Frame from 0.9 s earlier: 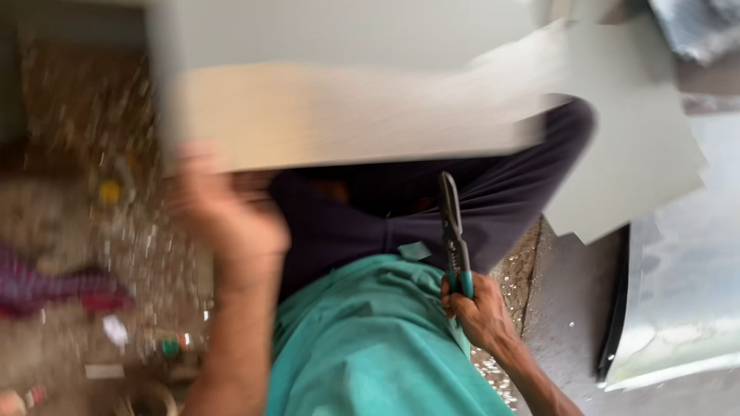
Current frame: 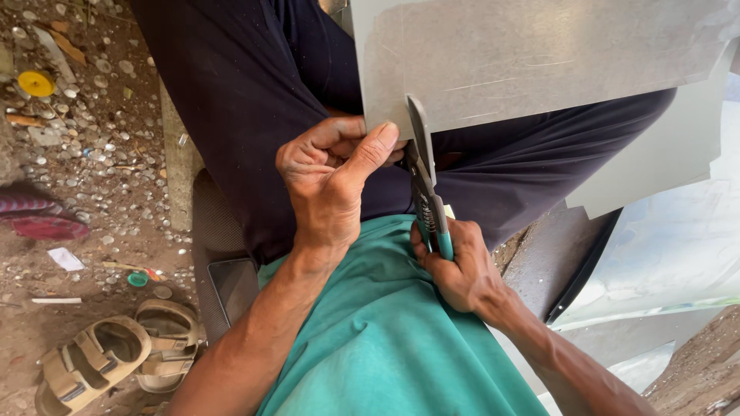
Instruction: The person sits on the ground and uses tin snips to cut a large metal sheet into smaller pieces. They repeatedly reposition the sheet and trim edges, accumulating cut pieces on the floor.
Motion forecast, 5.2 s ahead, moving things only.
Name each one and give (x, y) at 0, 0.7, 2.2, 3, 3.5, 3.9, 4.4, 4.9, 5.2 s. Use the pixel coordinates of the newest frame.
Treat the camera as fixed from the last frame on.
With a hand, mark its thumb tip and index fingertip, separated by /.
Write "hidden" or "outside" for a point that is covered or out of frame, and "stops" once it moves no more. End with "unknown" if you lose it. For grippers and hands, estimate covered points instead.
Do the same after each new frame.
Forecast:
large grey metal sheet: (532, 46) outside outside outside outside outside outside (326, 9) (329, 20)
tin snips with teal handles: (428, 191) (525, 207) (510, 175) (433, 167) (414, 142) (410, 141) (460, 178) (484, 152) (481, 149)
left hand: (379, 135)/(379, 134) (460, 120)/(462, 116) (501, 166)/(496, 98) (325, 87)/(319, 65) (340, 79)/(344, 71) (336, 93)/(341, 93) (363, 13)/(374, 80) (471, 91)/(468, 73) (473, 94)/(468, 79)
right hand: (428, 257)/(417, 246) (471, 282)/(459, 251) (496, 252)/(490, 248) (456, 253)/(419, 220) (443, 232)/(399, 187) (436, 211)/(429, 209) (475, 245)/(441, 218) (469, 238)/(447, 184) (472, 233)/(452, 199)

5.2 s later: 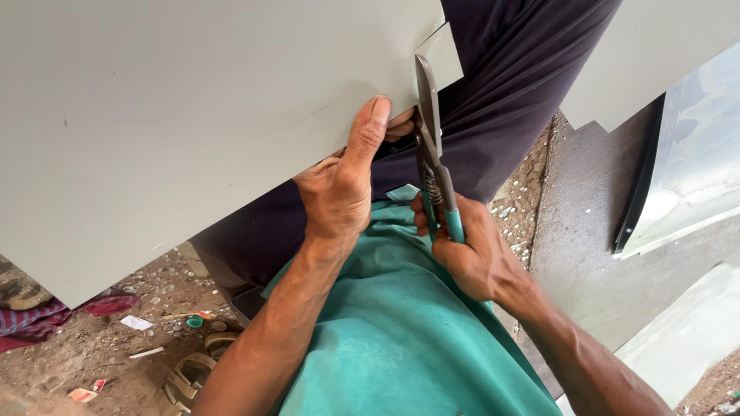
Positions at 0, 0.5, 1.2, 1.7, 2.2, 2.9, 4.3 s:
large grey metal sheet: (202, 110) (150, 107) (157, 89) (298, 41) (298, 57) (201, 78) outside
tin snips with teal handles: (432, 156) (444, 143) (440, 169) (375, 184) (390, 179) (459, 176) (476, 166)
left hand: (381, 117)/(373, 103) (352, 73)/(345, 59) outside/(8, 206) (270, 164)/(277, 156) (271, 169)/(276, 157) (334, 85)/(357, 99) (442, 108)/(419, 52)
right hand: (444, 248)/(420, 214) (480, 208)/(483, 204) (460, 242)/(448, 242) (410, 271)/(374, 226) (427, 254)/(405, 235) (452, 266)/(426, 208) (483, 228)/(485, 219)

